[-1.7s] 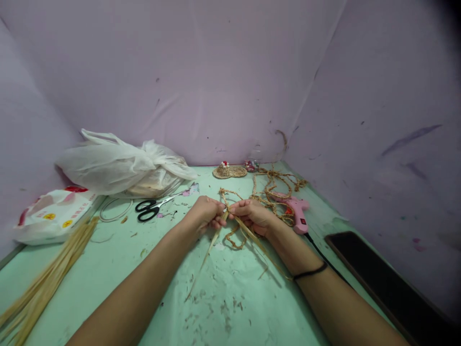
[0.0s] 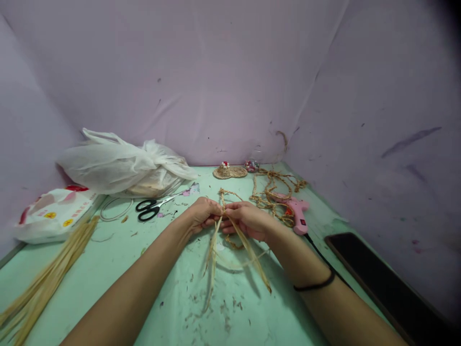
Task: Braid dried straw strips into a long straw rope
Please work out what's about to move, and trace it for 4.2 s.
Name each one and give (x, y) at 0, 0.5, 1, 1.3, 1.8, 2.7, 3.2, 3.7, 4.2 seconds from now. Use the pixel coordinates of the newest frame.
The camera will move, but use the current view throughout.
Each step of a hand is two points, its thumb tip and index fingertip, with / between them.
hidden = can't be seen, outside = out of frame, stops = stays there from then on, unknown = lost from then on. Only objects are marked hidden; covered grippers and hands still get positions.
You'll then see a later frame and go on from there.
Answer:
braided straw rope: (222, 210) (222, 212) (221, 211) (221, 211) (221, 200) (222, 210) stops
thin straw strip: (241, 266) (241, 266) (241, 266) (241, 266) (241, 266) (241, 266) (249, 273) (257, 280) (258, 262)
left hand: (223, 215)/(219, 215) (221, 218)/(219, 218) (221, 219)/(219, 220) (221, 223)/(221, 227) (227, 227)/(227, 229) (225, 220)/(221, 222) (224, 218)/(220, 219) stops
right hand: (222, 214)/(222, 211) (220, 213)/(223, 217) (226, 216)/(226, 218) (225, 216)/(226, 219) (225, 217)/(225, 218) (226, 216)/(224, 218) (228, 221)/(228, 226) (246, 251)/(244, 256) (247, 237)/(246, 241)

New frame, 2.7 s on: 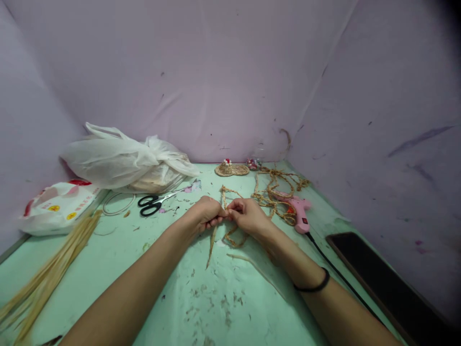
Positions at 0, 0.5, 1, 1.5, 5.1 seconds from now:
thin straw strip: (254, 264) (257, 268) (260, 273) (263, 256) hidden
right hand: (228, 213)/(226, 215) (230, 218)/(230, 223) (249, 247)/(247, 253) (249, 234)/(249, 238) (231, 218)/(228, 225)

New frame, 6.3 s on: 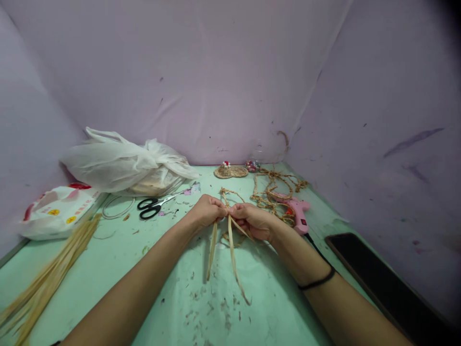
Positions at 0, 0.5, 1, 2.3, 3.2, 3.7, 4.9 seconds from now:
braided straw rope: (227, 209) (225, 209) (223, 209) (224, 200) (224, 210) (224, 208) (222, 218)
left hand: (229, 214)/(223, 218) (228, 214)/(219, 216) (223, 219)/(223, 219) (238, 230)/(237, 229) (227, 222)/(223, 222) (226, 220)/(220, 219) (221, 231)/(222, 234)
right hand: (226, 212)/(234, 214) (228, 214)/(233, 213) (226, 217)/(229, 218) (229, 221)/(231, 219) (232, 222)/(231, 222) (228, 229)/(229, 232) (229, 229)/(227, 233)

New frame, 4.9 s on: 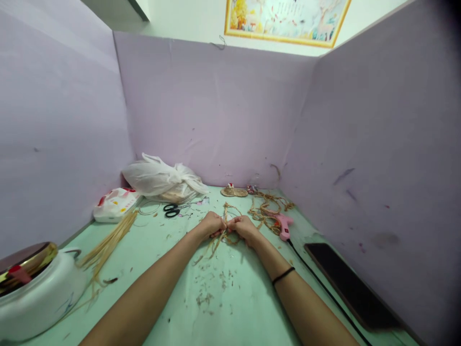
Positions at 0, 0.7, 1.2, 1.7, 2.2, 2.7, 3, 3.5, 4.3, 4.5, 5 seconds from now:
left hand: (225, 229)/(225, 232) (231, 229)/(231, 230) (229, 226)/(229, 226) (228, 225)/(225, 223) (227, 224)/(223, 223) (228, 227)/(224, 227) (227, 225)/(222, 224) (225, 226)/(222, 225) (225, 229)/(221, 228) (224, 229)/(220, 229) (194, 213)/(192, 214)
right hand: (230, 229)/(229, 231) (231, 226)/(232, 226) (230, 224)/(231, 225) (233, 225)/(233, 229) (233, 214)/(233, 219) (225, 223)/(228, 229) (233, 230)/(233, 232) (243, 211)/(242, 209) (226, 226)/(226, 227) stops

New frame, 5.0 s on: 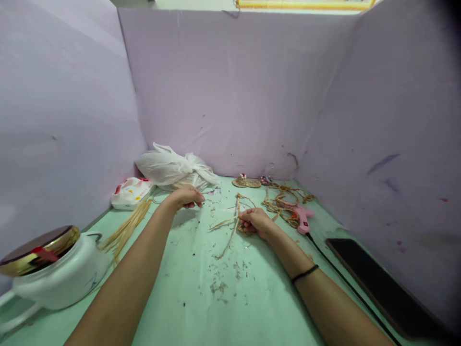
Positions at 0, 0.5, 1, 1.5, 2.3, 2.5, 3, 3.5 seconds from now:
left hand: (205, 201)/(203, 202) (230, 216)/(228, 217) (244, 221)/(243, 221) (240, 219)/(238, 219) (236, 218)/(231, 215) (239, 217)/(233, 215) (240, 218)/(234, 216) (236, 222)/(235, 222)
right hand: (238, 217)/(240, 218) (239, 216)/(241, 216) (243, 218)/(243, 216) (241, 218)/(242, 219) (241, 226)/(239, 227) (250, 210)/(250, 215) (251, 218)/(252, 219) (240, 218)/(241, 220)

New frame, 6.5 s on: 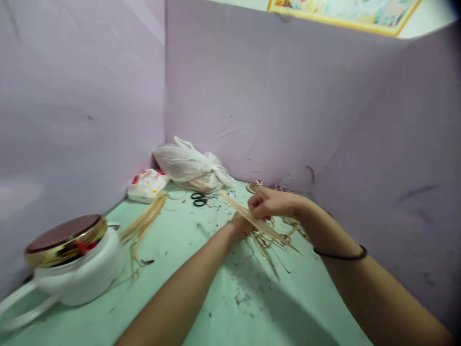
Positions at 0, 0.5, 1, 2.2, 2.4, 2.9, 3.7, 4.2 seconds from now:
wide dried straw strip: (254, 220) (295, 265) (291, 261) (296, 255) (294, 248) (295, 248) (290, 259) (289, 264)
right hand: (257, 218)/(258, 220) (284, 228)/(279, 229) (272, 231)/(268, 232) (268, 229)/(270, 226) (268, 231)/(270, 227) (274, 231)/(272, 227) (265, 230)/(266, 228) (266, 227)/(267, 228)

